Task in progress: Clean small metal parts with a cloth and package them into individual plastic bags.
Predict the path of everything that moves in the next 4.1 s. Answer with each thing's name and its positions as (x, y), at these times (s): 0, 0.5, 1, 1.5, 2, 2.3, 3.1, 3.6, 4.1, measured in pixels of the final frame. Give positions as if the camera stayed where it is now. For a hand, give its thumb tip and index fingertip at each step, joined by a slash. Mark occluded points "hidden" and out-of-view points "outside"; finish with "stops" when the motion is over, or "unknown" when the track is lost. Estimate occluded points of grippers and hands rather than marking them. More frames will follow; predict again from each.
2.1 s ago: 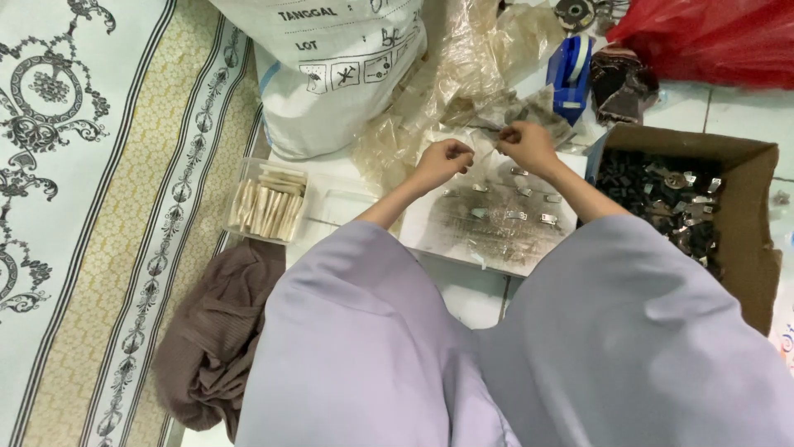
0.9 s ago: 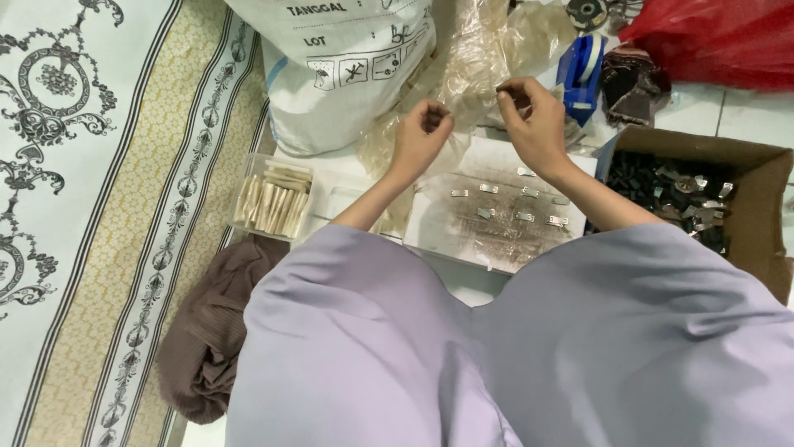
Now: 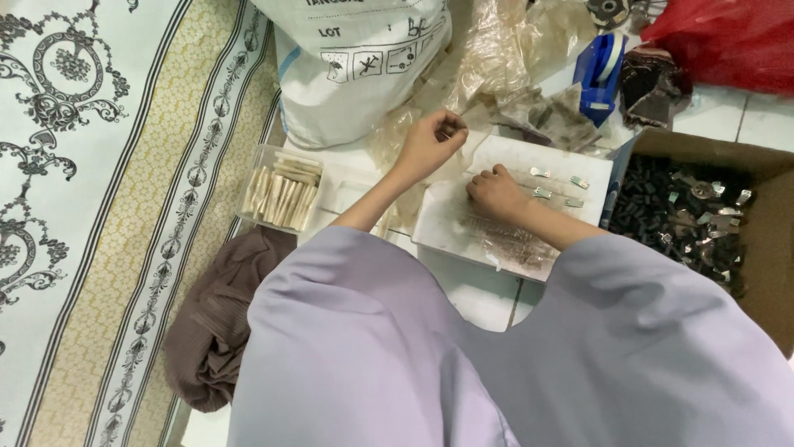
clear plastic bag: (457, 159) (489, 158) (485, 145) (422, 127) (486, 175) (499, 177) (443, 138) (471, 157) (503, 177)
small silver metal clip: (471, 194) (522, 127) hidden hidden hidden hidden hidden hidden hidden
small silver metal clip: (501, 183) (501, 183) (501, 183) (507, 166) (514, 148) (518, 138) hidden hidden hidden
left hand: (468, 133)/(465, 126) (486, 150)/(483, 144) (482, 142)/(478, 134) (430, 117)/(426, 112) (494, 160)/(494, 155) (499, 158)/(498, 152) (447, 109)/(444, 103) (481, 133)/(480, 125) (512, 162)/(510, 156)
right hand: (474, 196)/(474, 193) (514, 133)/(522, 117) (510, 122)/(512, 114) (498, 191)/(497, 188) (504, 161)/(509, 157) (512, 142)/(520, 145) (500, 143)/(502, 140) (490, 214)/(490, 209) (517, 183)/(524, 175)

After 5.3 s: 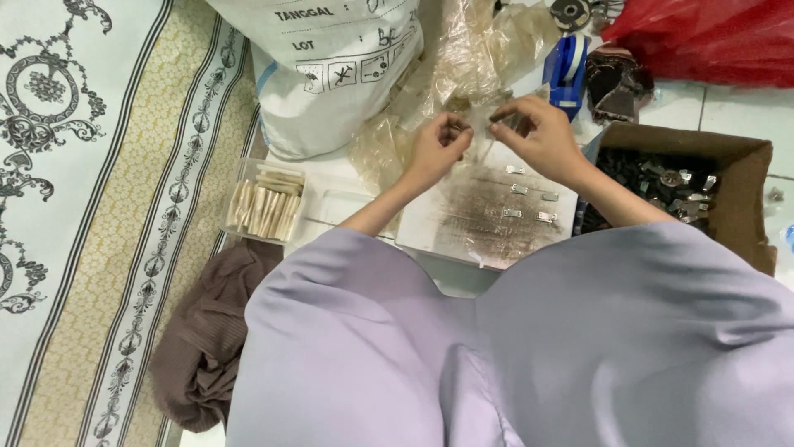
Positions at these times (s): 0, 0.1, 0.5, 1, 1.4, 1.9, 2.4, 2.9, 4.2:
clear plastic bag: (471, 147) (455, 131) (452, 159) (491, 179) (491, 183) (484, 181) (483, 169) (474, 158) (438, 170)
small silver metal clip: (515, 169) (515, 169) (509, 169) (506, 151) (503, 131) hidden hidden hidden hidden
small silver metal clip: (520, 189) (520, 189) (520, 189) (520, 189) (520, 189) (520, 189) (520, 189) (520, 189) (521, 169)
left hand: (472, 134)/(470, 127) (452, 117)/(449, 111) (463, 130)/(460, 121) (492, 164)/(489, 159) (493, 172)/(490, 167) (494, 165)/(490, 158) (488, 154)/(485, 147) (467, 145)/(465, 137) (503, 164)/(500, 160)
right hand: (490, 127)/(491, 116) (507, 110)/(507, 100) (519, 171)/(518, 167) (511, 168)/(514, 163) (501, 140)/(507, 140) (504, 158)/(501, 151) (511, 163)/(509, 156) (501, 143)/(494, 135) (516, 158)/(522, 160)

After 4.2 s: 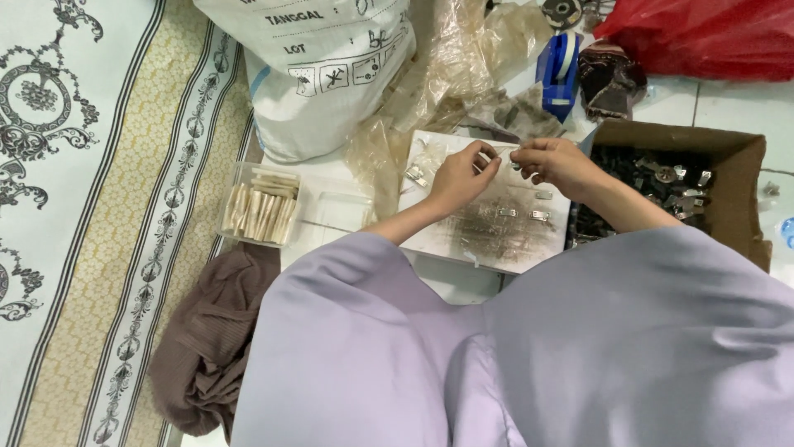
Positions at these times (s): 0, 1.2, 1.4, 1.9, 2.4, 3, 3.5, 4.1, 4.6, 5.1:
clear plastic bag: (434, 168) (480, 143) (486, 135) (493, 182) (498, 173) (502, 134) (482, 179) (508, 184) (485, 149) (484, 171)
small silver metal clip: (506, 212) (506, 212) (506, 212) (523, 183) (539, 155) hidden hidden hidden hidden hidden
left hand: (498, 161)/(495, 157) (471, 139)/(468, 139) (469, 137)/(467, 136) (496, 172)/(494, 169) (495, 169)/(493, 166) (481, 141)/(479, 137) (489, 153)/(487, 148) (509, 175)/(509, 171) (473, 128)/(470, 123) (488, 154)/(485, 148)
right hand: (511, 154)/(517, 156) (503, 153)/(511, 156) (525, 140)/(520, 138) (509, 220)/(507, 217) (532, 166)/(535, 151) (534, 144)/(532, 138) (537, 225)/(539, 220) (540, 150)/(537, 141) (540, 153)/(543, 144) (543, 190)/(543, 190)

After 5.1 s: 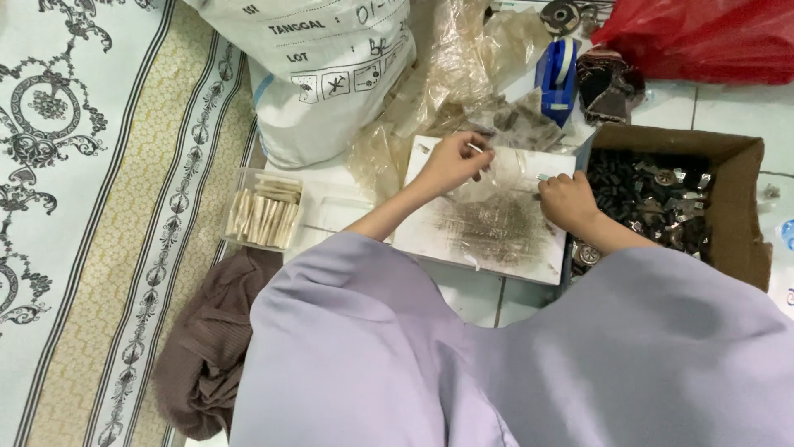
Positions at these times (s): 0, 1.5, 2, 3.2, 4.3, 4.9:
clear plastic bag: (490, 174) (463, 126) (493, 167) (493, 177) (552, 83) (575, 92)
small silver metal clip: (545, 178) (546, 178) (523, 170) hidden hidden hidden
left hand: (494, 157)/(490, 150) (463, 114)/(461, 109) (488, 153)/(486, 147) (490, 167)/(488, 160) (490, 180)/(499, 168) (485, 148)/(482, 143)
right hand: (548, 193)/(548, 193) (554, 184)/(557, 172) (523, 182)/(529, 176) (507, 174)/(504, 161) (562, 95)/(563, 99) (607, 100)/(608, 95)

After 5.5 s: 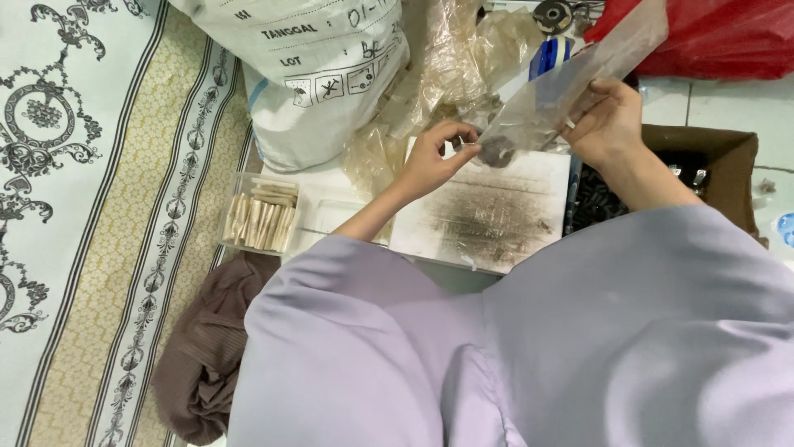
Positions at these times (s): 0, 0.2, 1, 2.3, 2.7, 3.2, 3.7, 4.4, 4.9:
clear plastic bag: (564, 89) (561, 84) (493, 110) (491, 172) (490, 176) (492, 174) (492, 184) (489, 187) (487, 180)
left hand: (478, 147)/(477, 143) (470, 144)/(467, 143) (490, 170)/(488, 159) (462, 146)/(467, 140) (468, 150)/(465, 140) (475, 141)/(473, 128) (476, 162)/(478, 163) (469, 163)/(470, 163) (457, 141)/(449, 132)
right hand: (591, 87)/(587, 77) (594, 79)/(601, 75) (518, 125)/(503, 126) (524, 130)/(517, 121) (527, 133)/(521, 127) (523, 129)/(521, 124) (515, 139)/(514, 132) (510, 144)/(507, 137) (508, 140)/(506, 133)

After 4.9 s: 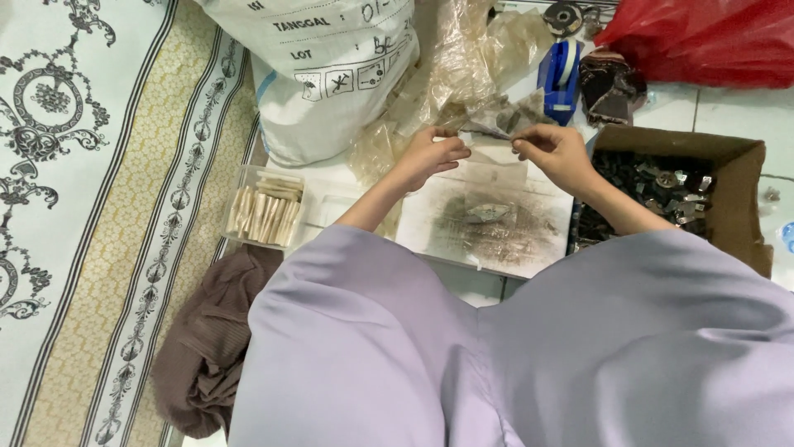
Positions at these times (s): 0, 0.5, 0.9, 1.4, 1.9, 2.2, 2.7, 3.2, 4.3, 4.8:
clear plastic bag: (493, 184) (493, 185) (489, 184) (489, 185) (489, 189) (490, 189) (489, 193) (489, 195) (488, 199) (488, 203)
left hand: (463, 143)/(456, 134) (473, 153)/(468, 127) (457, 150)/(465, 145) (465, 151)/(463, 131) (465, 152)/(464, 140) (461, 151)/(467, 145) (483, 157)/(482, 148) (471, 162)/(476, 157) (468, 174)/(471, 168) (464, 167)/(467, 157)
right hand: (515, 144)/(513, 137) (520, 145)/(523, 132) (525, 143)/(512, 139) (515, 153)/(512, 132) (521, 150)/(520, 136) (523, 154)/(515, 145) (514, 159)/(505, 149) (514, 158)/(506, 153) (516, 164)/(508, 157) (513, 168)/(512, 158)

